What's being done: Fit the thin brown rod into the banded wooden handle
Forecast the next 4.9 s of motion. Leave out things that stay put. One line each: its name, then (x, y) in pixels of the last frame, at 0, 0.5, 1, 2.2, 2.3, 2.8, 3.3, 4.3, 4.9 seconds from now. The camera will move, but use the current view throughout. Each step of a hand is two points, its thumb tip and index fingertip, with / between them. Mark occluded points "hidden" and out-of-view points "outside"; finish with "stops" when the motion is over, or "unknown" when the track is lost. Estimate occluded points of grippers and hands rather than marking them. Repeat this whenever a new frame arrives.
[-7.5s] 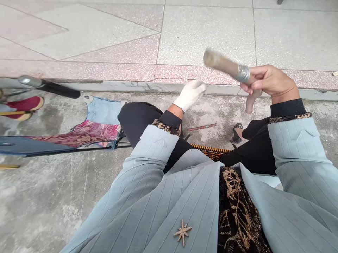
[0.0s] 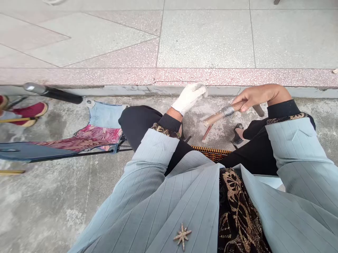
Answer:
banded wooden handle: hidden (239, 68) (233, 104) (234, 61) (233, 71) (226, 97) (238, 64) (243, 59) (238, 69)
left hand: (208, 90)/(207, 97) (223, 110)/(215, 117) (212, 93)/(207, 101) (218, 102)/(214, 109) (219, 104)/(213, 110) (214, 97)/(209, 104) (218, 91)/(210, 95) (219, 96)/(212, 102) (220, 88)/(216, 97)

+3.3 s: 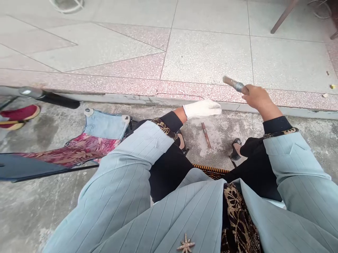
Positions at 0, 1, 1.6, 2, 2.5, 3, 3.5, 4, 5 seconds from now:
banded wooden handle: (240, 87) (246, 86) (242, 96) (228, 135) (243, 92) (242, 99) (228, 130) (240, 94) (239, 97)
thin brown rod: (206, 136) (206, 136) (206, 136) (206, 136) (206, 136) (206, 136) (213, 129) (215, 124) (215, 124)
left hand: (223, 113)/(214, 116) (223, 117)/(215, 121) (224, 111)/(220, 117) (223, 123)/(216, 126) (227, 123)/(221, 128) (224, 112)/(219, 118) (221, 112)/(216, 116) (224, 115)/(219, 120) (218, 109)/(215, 114)
right hand: (239, 99)/(241, 94) (245, 96)/(247, 96) (249, 112)/(243, 111) (238, 136)/(236, 136) (241, 100)/(242, 100) (248, 114)/(242, 112) (238, 132)/(234, 133) (242, 104)/(242, 102) (238, 107)/(240, 104)

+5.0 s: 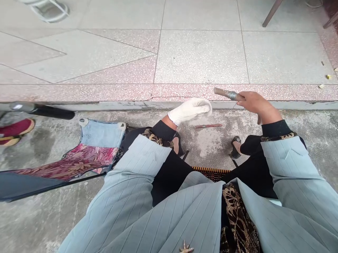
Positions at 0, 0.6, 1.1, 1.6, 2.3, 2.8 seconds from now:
banded wooden handle: (233, 96) (242, 76) (224, 127) (233, 93) (239, 83) (225, 132)
left hand: (212, 110)/(209, 116) (218, 118)/(214, 122) (210, 110)/(206, 114) (219, 121)/(215, 126) (217, 122)/(214, 126) (208, 108)/(208, 112)
right hand: (233, 106)/(235, 103) (242, 89)/(243, 87) (234, 132)/(227, 130) (237, 102)/(235, 99) (235, 93)/(238, 92) (233, 131)/(228, 125)

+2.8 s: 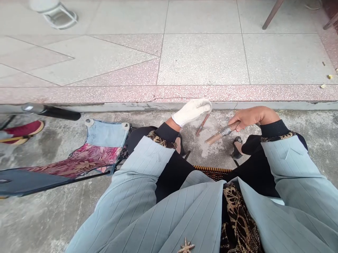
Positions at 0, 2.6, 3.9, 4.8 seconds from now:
banded wooden handle: (227, 131) (235, 94) (241, 87) (243, 75)
right hand: (234, 130)/(229, 124) (239, 110)/(231, 106) (242, 96)/(241, 93) (241, 91)/(237, 86)

